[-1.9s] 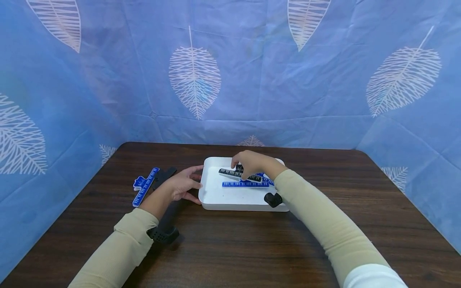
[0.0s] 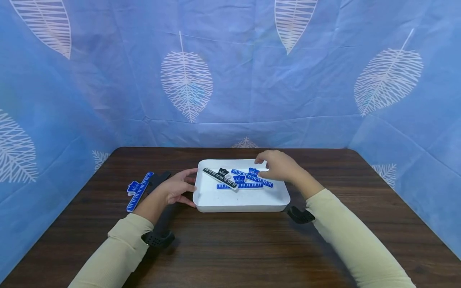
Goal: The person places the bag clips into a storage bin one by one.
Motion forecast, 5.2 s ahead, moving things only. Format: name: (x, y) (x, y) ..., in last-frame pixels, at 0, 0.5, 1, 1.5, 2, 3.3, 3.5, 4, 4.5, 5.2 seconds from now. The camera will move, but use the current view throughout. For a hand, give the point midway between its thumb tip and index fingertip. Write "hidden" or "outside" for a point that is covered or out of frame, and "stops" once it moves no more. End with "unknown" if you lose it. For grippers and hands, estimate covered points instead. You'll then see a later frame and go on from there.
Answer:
plain black bag clip: (157, 182) (157, 182) (157, 182) (157, 182) (157, 182) (157, 182) (157, 182) (161, 179) (164, 178) (169, 179)
left hand: (203, 179) (203, 179) (203, 180) (198, 181) (195, 184) (162, 182) (162, 182) (165, 182) (167, 181) (170, 183)
right hand: (261, 170) (277, 172) (288, 174) (290, 177) (287, 178) (287, 179) unknown

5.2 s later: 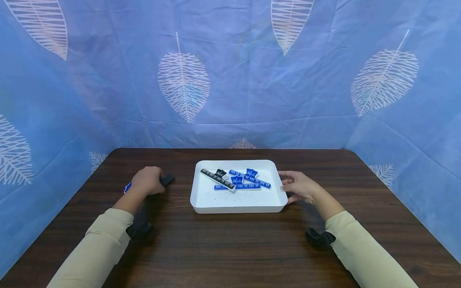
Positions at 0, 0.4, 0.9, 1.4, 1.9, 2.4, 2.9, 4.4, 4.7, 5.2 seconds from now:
plain black bag clip: (166, 180) (168, 178) (170, 177) (184, 175) (200, 174) (213, 172) (214, 178) (210, 185) stops
left hand: (168, 184) (171, 180) (175, 178) (189, 177) (206, 177) (218, 174) (221, 180) (213, 174) (211, 175) (199, 178)

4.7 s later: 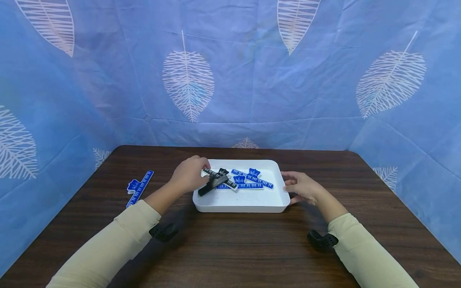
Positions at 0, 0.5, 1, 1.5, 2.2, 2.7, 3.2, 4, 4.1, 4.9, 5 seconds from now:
blue piano-key bag clip: (139, 190) (139, 190) (139, 190) (139, 190) (140, 191) (138, 191) (138, 190) (154, 181) (157, 180) (181, 177) (185, 178)
left hand: (214, 174) (202, 177) (185, 178) (166, 179) (147, 181) (145, 188) (146, 186) (162, 179) (164, 178) (188, 180) (192, 181)

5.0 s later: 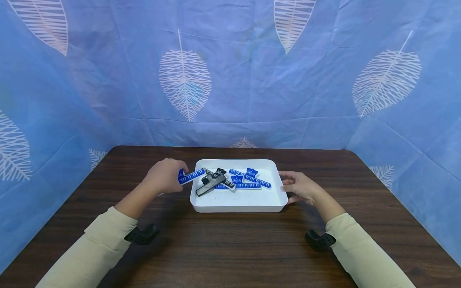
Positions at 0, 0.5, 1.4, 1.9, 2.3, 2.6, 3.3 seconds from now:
blue piano-key bag clip: (182, 178) (199, 184) (216, 191) (219, 196) stops
left hand: (190, 181) (206, 187) (225, 193) (227, 197) (229, 199) (230, 198) (225, 191)

